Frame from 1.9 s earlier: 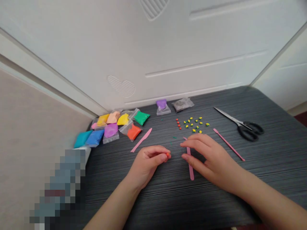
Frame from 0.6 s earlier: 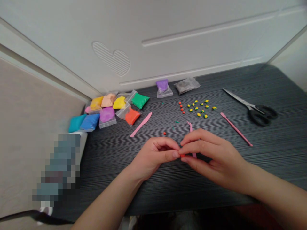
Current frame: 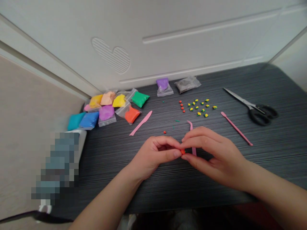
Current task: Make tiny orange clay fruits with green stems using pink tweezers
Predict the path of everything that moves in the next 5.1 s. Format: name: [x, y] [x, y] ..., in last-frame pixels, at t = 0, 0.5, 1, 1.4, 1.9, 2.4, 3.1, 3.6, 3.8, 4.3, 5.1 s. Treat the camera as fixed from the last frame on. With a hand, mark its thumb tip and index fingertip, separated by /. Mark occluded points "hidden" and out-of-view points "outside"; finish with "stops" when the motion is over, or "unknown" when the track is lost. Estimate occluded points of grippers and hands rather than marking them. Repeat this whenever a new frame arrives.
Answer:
small orange clay ball: [183, 152] [183, 152] [182, 150] [182, 150] [181, 146] stops
left hand: [181, 155]/[184, 149] [180, 153]/[183, 148] [181, 152]/[184, 147] [181, 151]/[182, 148] [180, 146]/[182, 147] [181, 147]/[184, 148] [181, 148]/[184, 146] [181, 147]/[183, 145] [180, 146]/[183, 144] [179, 144]/[180, 144] [176, 141]/[178, 140]
right hand: [188, 158]/[183, 151] [188, 156]/[182, 153] [188, 155]/[182, 151] [188, 154]/[181, 149] [188, 152]/[181, 147] [187, 148]/[182, 147] [187, 149]/[182, 145] [187, 147]/[182, 143] [187, 147]/[182, 143] [187, 148]/[181, 144] [187, 148]/[181, 145]

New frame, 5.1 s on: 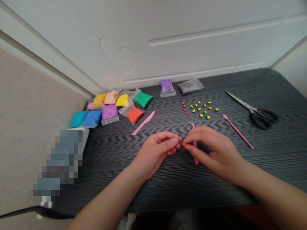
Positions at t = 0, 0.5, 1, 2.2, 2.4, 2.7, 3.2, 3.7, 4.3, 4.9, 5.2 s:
small orange clay ball: [184, 144] [185, 143] [185, 143] [186, 115] [188, 115] [189, 116] [189, 117] [189, 117] hidden hidden hidden
left hand: [179, 141]/[181, 140] [183, 148]/[184, 142] [183, 147]/[185, 143] [183, 115]/[185, 116] [186, 115]/[187, 116] [188, 116]/[188, 116] [172, 117]/[172, 117] [168, 135]/[170, 132] [165, 133]/[168, 132] [166, 135]/[169, 133] [167, 136]/[170, 134]
right hand: [190, 148]/[184, 145] [190, 148]/[186, 146] [190, 146]/[186, 145] [218, 106]/[213, 103] [218, 107]/[212, 104] [220, 106]/[213, 103] [221, 107]/[214, 102] [207, 115]/[202, 110] [177, 129]/[174, 126] stops

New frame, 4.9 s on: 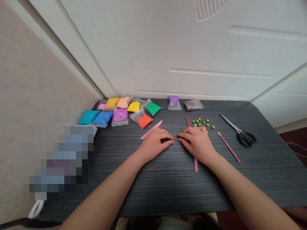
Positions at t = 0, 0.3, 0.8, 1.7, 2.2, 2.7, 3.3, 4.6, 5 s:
left hand: [173, 142]/[175, 141] [174, 143]/[176, 142] [174, 145]/[176, 144] [175, 146]/[176, 143] [177, 142]/[181, 140] [178, 144]/[180, 144] [175, 142]/[177, 142] [162, 127]/[164, 129] [161, 127]/[163, 129]
right hand: [181, 139]/[178, 136] [181, 139]/[179, 134] [184, 138]/[180, 136] [182, 137]/[181, 138] [182, 142]/[179, 142] [180, 142]/[178, 143] [182, 143]/[177, 139] stops

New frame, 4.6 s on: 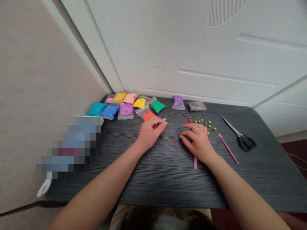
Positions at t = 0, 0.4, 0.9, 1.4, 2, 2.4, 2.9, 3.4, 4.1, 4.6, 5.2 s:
pink plastic clay knife: [157, 125] [157, 124] [157, 124] [157, 127] [182, 131] [201, 130] [190, 141] [186, 139] [184, 139] stops
left hand: [166, 123]/[168, 126] [165, 123]/[166, 126] [162, 122]/[163, 123] [156, 127]/[156, 129] [179, 132]/[178, 137] [178, 136]/[179, 139] [176, 142]/[176, 141] stops
right hand: [183, 137]/[181, 136] [183, 137]/[180, 136] [187, 136]/[183, 135] [189, 133]/[185, 131] [190, 133]/[181, 130] [205, 126]/[196, 129] [190, 143]/[186, 137] [190, 149]/[183, 137] stops

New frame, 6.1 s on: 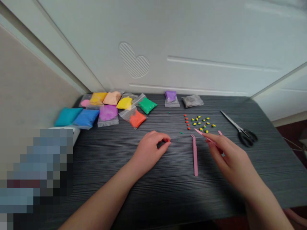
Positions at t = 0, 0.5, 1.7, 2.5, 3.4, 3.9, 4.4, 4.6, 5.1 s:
small orange clay ball: [169, 141] [168, 138] [162, 132] [161, 132] [164, 134] [164, 132] stops
pink plastic clay knife: [206, 137] [208, 145] [223, 160] stops
pink curved tweezers: [195, 156] [195, 156] [197, 127] [197, 125] [200, 123] [200, 122] [200, 126] [199, 125] [197, 126]
left hand: [169, 143]/[171, 141] [169, 141]/[170, 135] [164, 134]/[163, 132] [162, 133]/[161, 140] [167, 137]/[163, 134] [166, 136]/[164, 133] [167, 135]/[166, 132] stops
right hand: [211, 148]/[202, 135] [213, 159]/[203, 149] [196, 125]/[190, 132] [200, 124]/[193, 131] [207, 124]/[198, 130] [208, 123]/[198, 130] [198, 127]/[192, 133] [197, 127]/[192, 132] [190, 130]/[186, 131]

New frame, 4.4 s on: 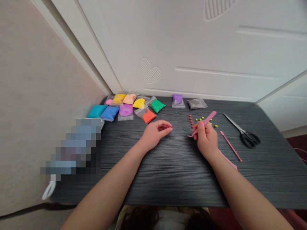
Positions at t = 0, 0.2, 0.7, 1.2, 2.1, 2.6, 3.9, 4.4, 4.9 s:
pink curved tweezers: [202, 125] [201, 125] [198, 124] [200, 127] [207, 123] hidden [206, 136] [203, 137] [200, 140]
right hand: [199, 123]/[194, 129] [198, 124]/[194, 129] [192, 126]/[189, 127] [190, 131]/[188, 129] [199, 124]/[203, 120] unknown

